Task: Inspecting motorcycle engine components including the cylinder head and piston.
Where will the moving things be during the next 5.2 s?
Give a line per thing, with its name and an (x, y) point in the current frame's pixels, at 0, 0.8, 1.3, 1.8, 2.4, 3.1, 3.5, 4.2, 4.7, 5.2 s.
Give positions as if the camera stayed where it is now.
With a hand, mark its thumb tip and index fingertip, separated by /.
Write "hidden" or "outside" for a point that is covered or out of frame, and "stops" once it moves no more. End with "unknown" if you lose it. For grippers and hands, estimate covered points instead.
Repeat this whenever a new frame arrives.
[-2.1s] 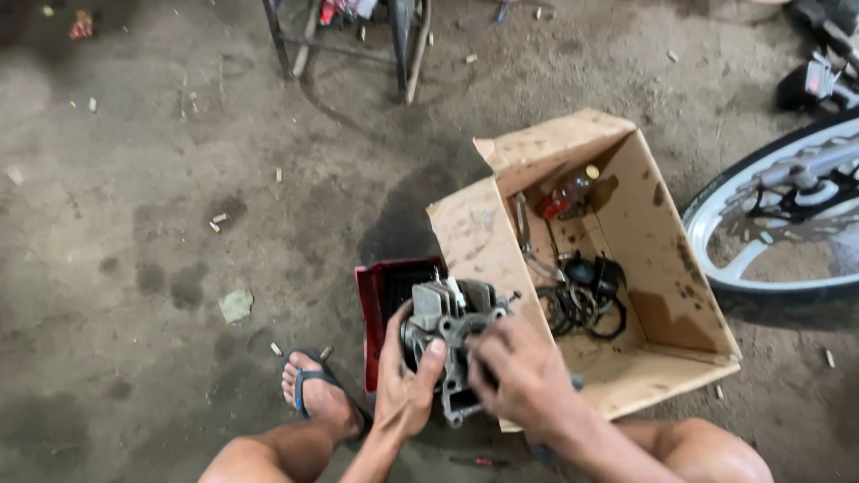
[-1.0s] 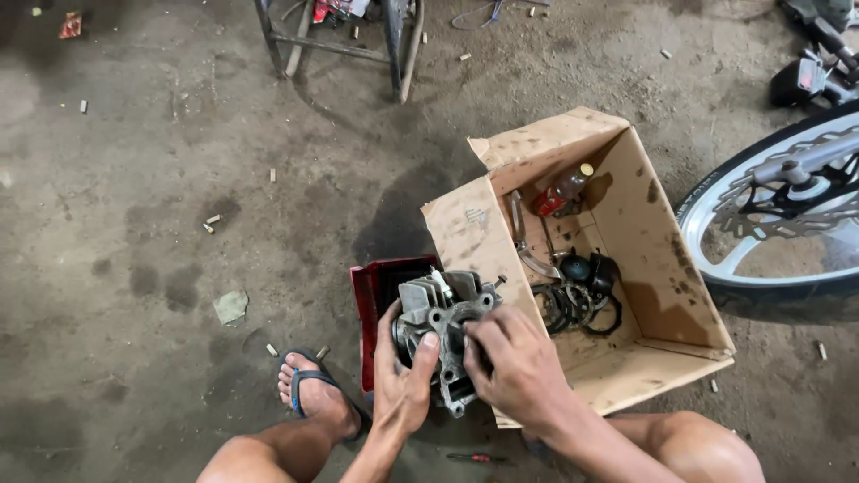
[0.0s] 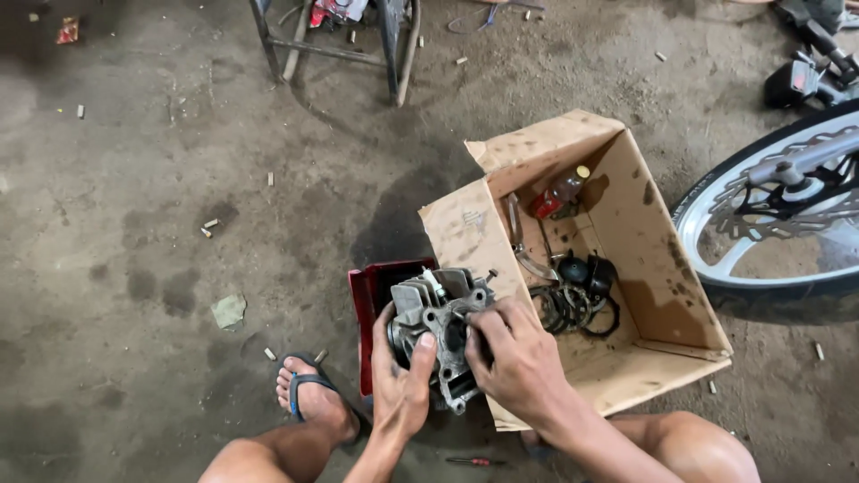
small dark piece of sandpaper: (479, 342) (484, 333) (490, 328) (490, 328) (484, 334) (487, 332) (481, 343) (473, 354) (478, 357) (480, 350)
right hand: (474, 330)/(477, 312) (479, 324)/(478, 305) (481, 318)/(484, 302) (481, 317)/(484, 302) (475, 325)/(477, 308) (476, 323)/(481, 310) (471, 329)/(473, 312) (465, 343)/(465, 327) stops

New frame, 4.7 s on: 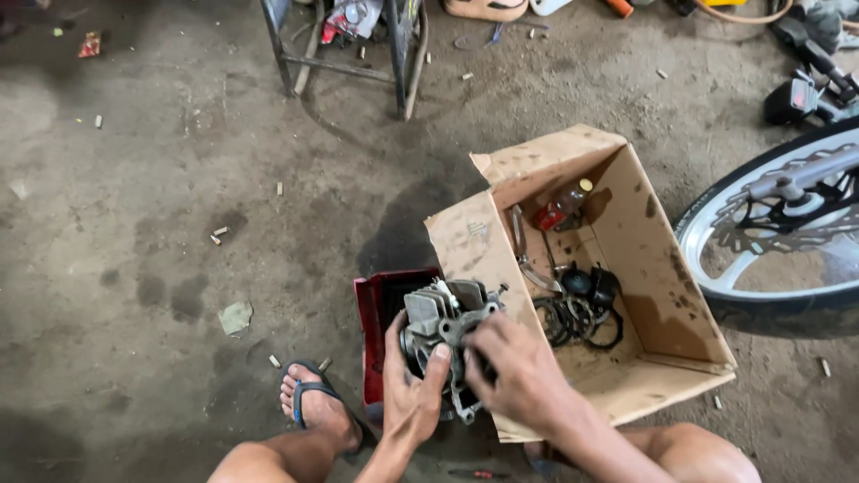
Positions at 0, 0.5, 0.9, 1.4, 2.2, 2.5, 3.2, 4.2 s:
grey finned cylinder head: (451, 342) (450, 344) (449, 343) (450, 343) (450, 346) (452, 344) (459, 348) (471, 357)
small dark piece of sandpaper: (482, 365) (484, 358) (484, 358) (482, 362) (487, 354) (488, 351) hidden (518, 317)
left hand: (440, 354)/(410, 311) (441, 354)/(412, 309) (440, 354)/(411, 309) (440, 354)/(411, 310) (442, 356)/(411, 310) (443, 355)/(412, 310) (450, 358)/(419, 309) (459, 361)/(425, 314)
right hand: (470, 355)/(469, 338) (471, 353)/(469, 338) (475, 346)/(477, 333) (471, 348)/(472, 334) (476, 341)/(477, 326) (478, 342)/(478, 326) (478, 341)/(478, 313) (516, 324)/(518, 315)

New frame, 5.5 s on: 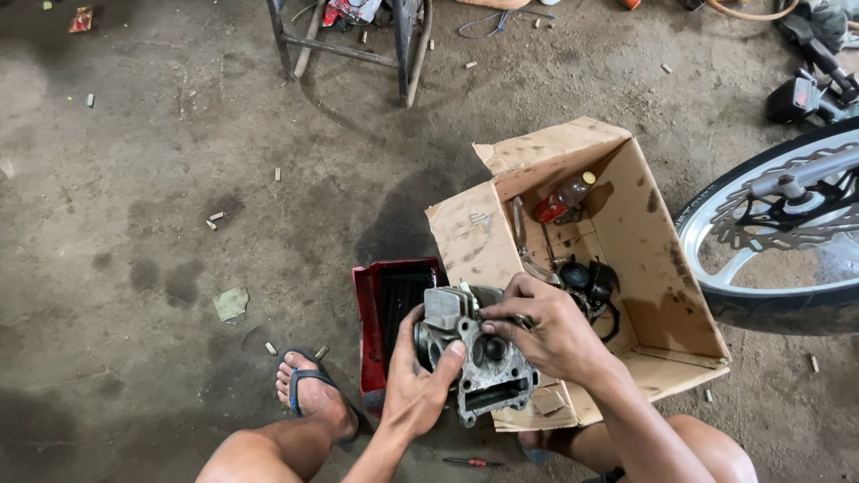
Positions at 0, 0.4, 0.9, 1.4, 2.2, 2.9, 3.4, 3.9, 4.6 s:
grey finned cylinder head: (475, 352) (475, 349) (451, 328) (442, 322) (438, 303) (432, 311) (439, 320) stops
small dark piece of sandpaper: (522, 321) (530, 305) (503, 312) (477, 319) (486, 333) (500, 325) (477, 318) (481, 319) (478, 329)
left hand: (455, 350)/(431, 305) (454, 349)/(428, 303) (433, 333)/(402, 295) (444, 340)/(394, 289) (456, 344)/(385, 282) (436, 332)/(377, 281) (447, 336)/(386, 286) stops
right hand: (486, 329)/(482, 317) (499, 301)/(499, 293) (493, 328)/(483, 300) (493, 333)/(487, 320) (492, 335)/(497, 325) (496, 319)/(497, 309) (487, 328)/(490, 317) (491, 330)/(489, 318) (487, 340)/(484, 328)

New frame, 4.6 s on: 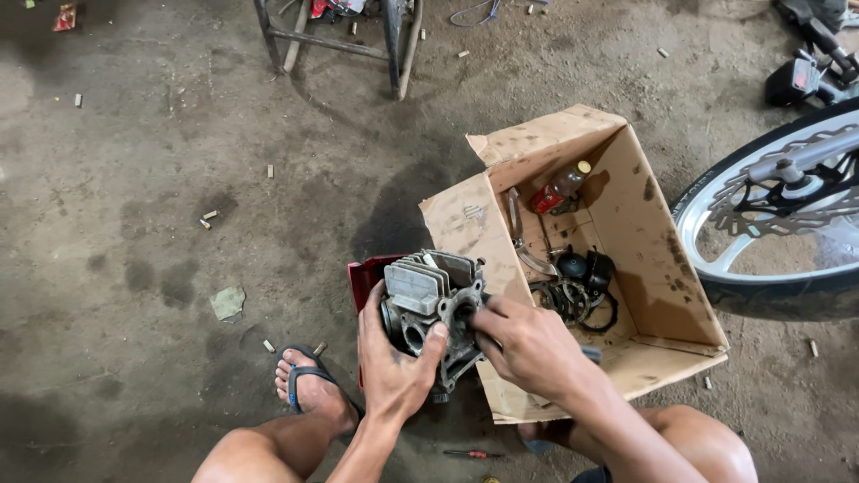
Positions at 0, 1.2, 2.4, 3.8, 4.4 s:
grey finned cylinder head: (435, 319) (427, 335) (437, 346) stops
left hand: (438, 332)/(384, 284) (369, 336)/(399, 318) (377, 315)/(413, 311) (381, 312)/(417, 309) (382, 312)/(422, 308)
right hand: (482, 336)/(479, 324) (494, 283)/(476, 301) (469, 369)/(468, 299) stops

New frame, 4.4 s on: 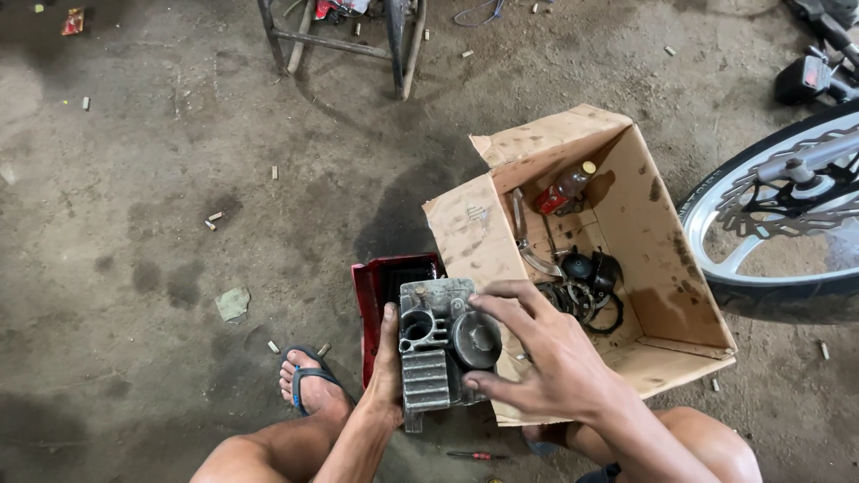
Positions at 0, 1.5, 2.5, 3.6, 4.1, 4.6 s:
grey finned cylinder head: (443, 349) (444, 349) (440, 344) (406, 330) (417, 329) (427, 329)
round metal valve cap: (475, 339) (477, 343) (487, 326) (553, 279) hidden hidden
left hand: (386, 314)/(426, 310) (386, 315)/(428, 311) (379, 316)/(413, 307) (373, 415)/(390, 390) unknown
right hand: (475, 378)/(472, 303) (491, 383)/(470, 319) (505, 357)/(481, 299) (556, 281)/(560, 283) (560, 299)/(565, 300) (517, 276)/(520, 255)

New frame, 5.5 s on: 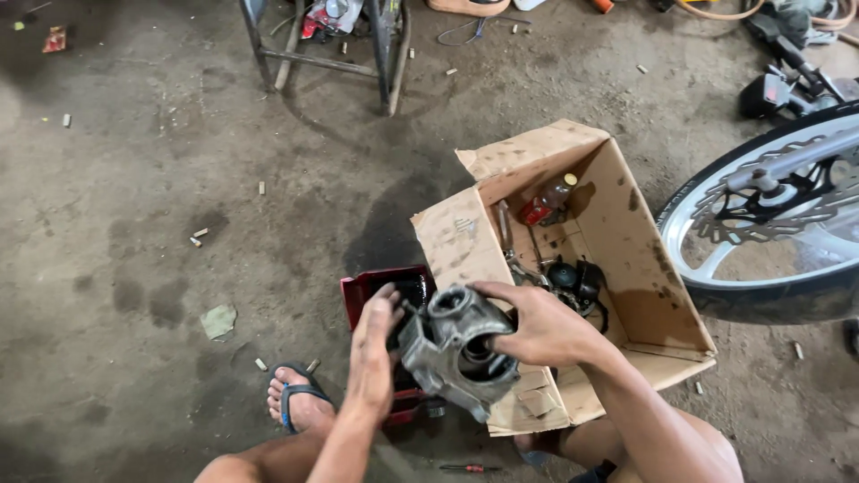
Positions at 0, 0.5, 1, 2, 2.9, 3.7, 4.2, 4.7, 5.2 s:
grey finned cylinder head: (459, 349) (473, 376) (437, 351) (437, 346) (430, 344) (431, 344) (434, 345) (426, 338) (421, 333)
round metal valve cap: hidden hidden (483, 310) (477, 299) (468, 299) (468, 298) (478, 297) (533, 308) hidden
left hand: (388, 314)/(400, 296) (466, 400)/(446, 324) (421, 365)/(399, 304) (416, 360)/(397, 298) (408, 362)/(391, 304) (410, 365)/(390, 305) (410, 366)/(393, 305) (406, 363)/(389, 303) (403, 351)/(378, 308)
right hand: (507, 343)/(473, 288) (500, 368)/(468, 327) (476, 299)/(474, 290) (491, 309)/(465, 280) (496, 318)/(466, 281) (487, 314)/(475, 275) (486, 306)/(472, 274) (545, 316)/(537, 301) (502, 297)/(501, 276)

